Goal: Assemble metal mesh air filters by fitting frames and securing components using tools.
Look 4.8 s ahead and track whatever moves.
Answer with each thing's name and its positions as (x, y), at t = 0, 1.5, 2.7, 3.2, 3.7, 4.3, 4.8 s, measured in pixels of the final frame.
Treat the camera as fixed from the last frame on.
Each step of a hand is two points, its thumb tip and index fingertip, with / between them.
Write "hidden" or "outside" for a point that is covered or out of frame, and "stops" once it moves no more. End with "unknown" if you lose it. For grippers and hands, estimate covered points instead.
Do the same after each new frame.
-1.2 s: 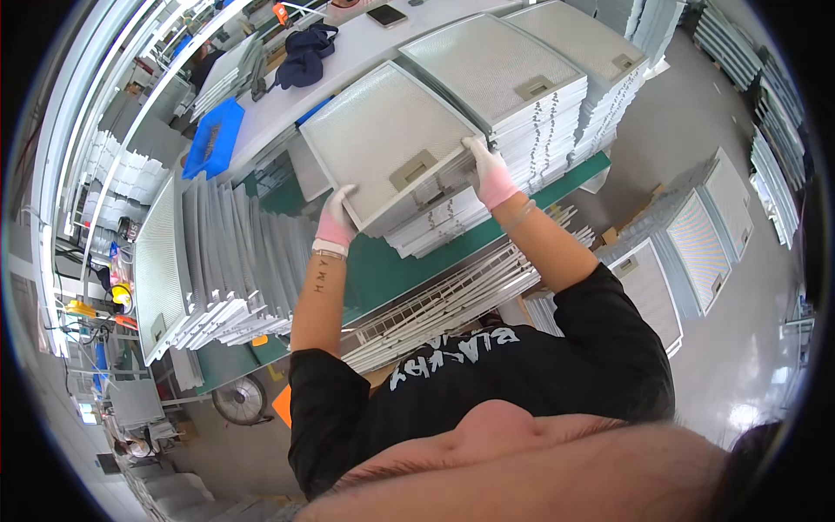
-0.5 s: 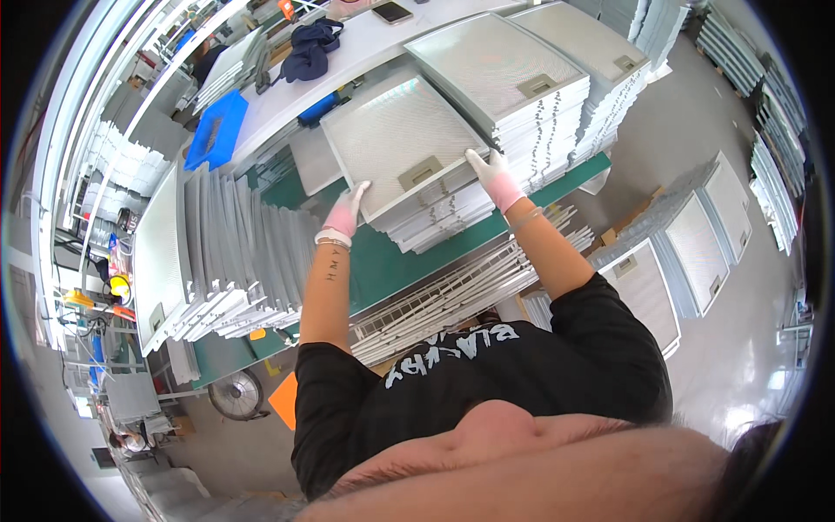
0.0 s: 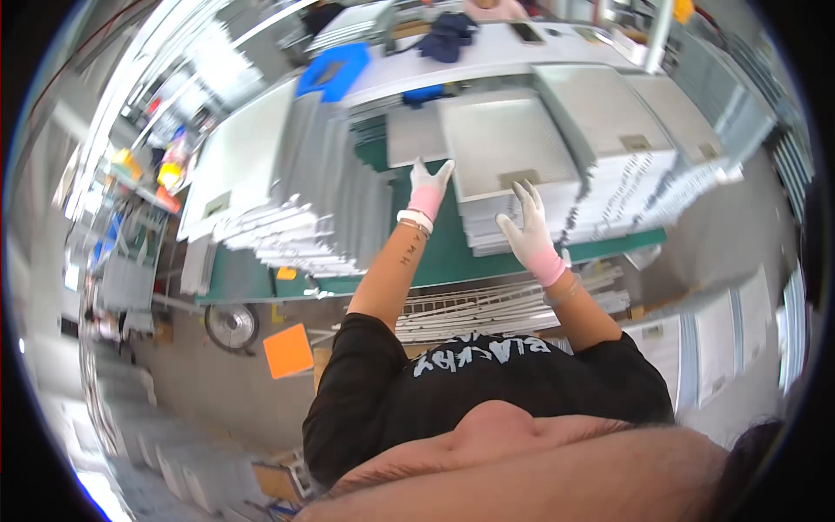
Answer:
bundle of metal mesh filters: (241, 159) (245, 148) (475, 84) (494, 97) (503, 109) (538, 184) (538, 181)
left hand: (452, 169)/(419, 159) (185, 195)/(196, 194) (427, 160)/(400, 117) (421, 122)/(404, 91) (436, 149)/(423, 116) (441, 194)/(430, 159) (445, 192)/(426, 154)
right hand: (502, 212)/(522, 181) (280, 128)/(280, 133) (557, 143)/(559, 96) (555, 98)/(574, 61) (575, 123)/(584, 83) (622, 166)/(604, 140) (620, 152)/(602, 133)

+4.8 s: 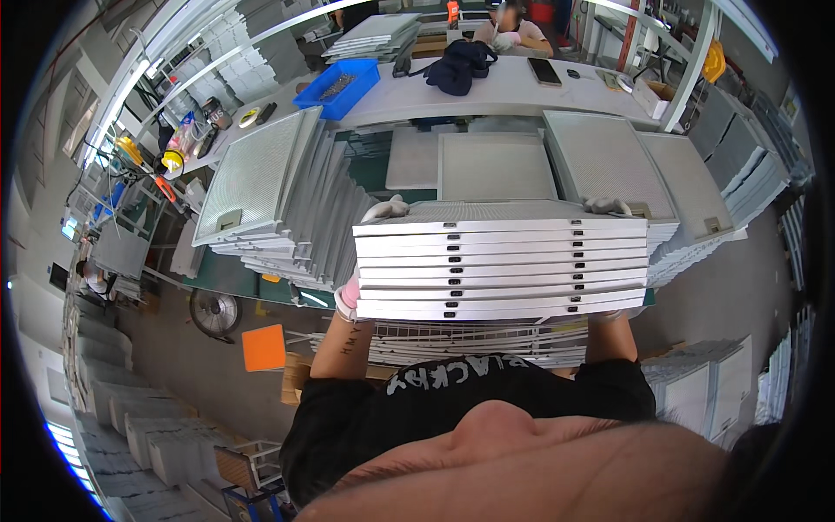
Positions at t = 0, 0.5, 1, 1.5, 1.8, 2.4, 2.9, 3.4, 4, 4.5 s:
bundle of metal mesh filters: (501, 258) (492, 156) (495, 142) (506, 180) (505, 177) (504, 178) (494, 186) stops
single metal mesh filter: (253, 177) (253, 177) (253, 177) (253, 177) (253, 177) (253, 177) (253, 177) (252, 180) (470, 194) (505, 170)
left hand: (406, 253)/(398, 206) (428, 168)/(408, 126) (434, 183)/(424, 159) (444, 189)/(444, 195) (443, 191)/(440, 193) (448, 182)/(448, 174) (422, 206)/(411, 182) (245, 222)/(246, 217) (471, 316)/(478, 284) (440, 189)/(428, 158)
right hand: (608, 228)/(595, 201) (570, 143)/(579, 108) (565, 148)/(571, 116) (557, 172)/(564, 150) (579, 226)/(588, 203) (555, 251)/(584, 226) (554, 267)/(591, 244) (481, 316)/(489, 287) (540, 249)/(545, 210) (554, 189)/(569, 177)

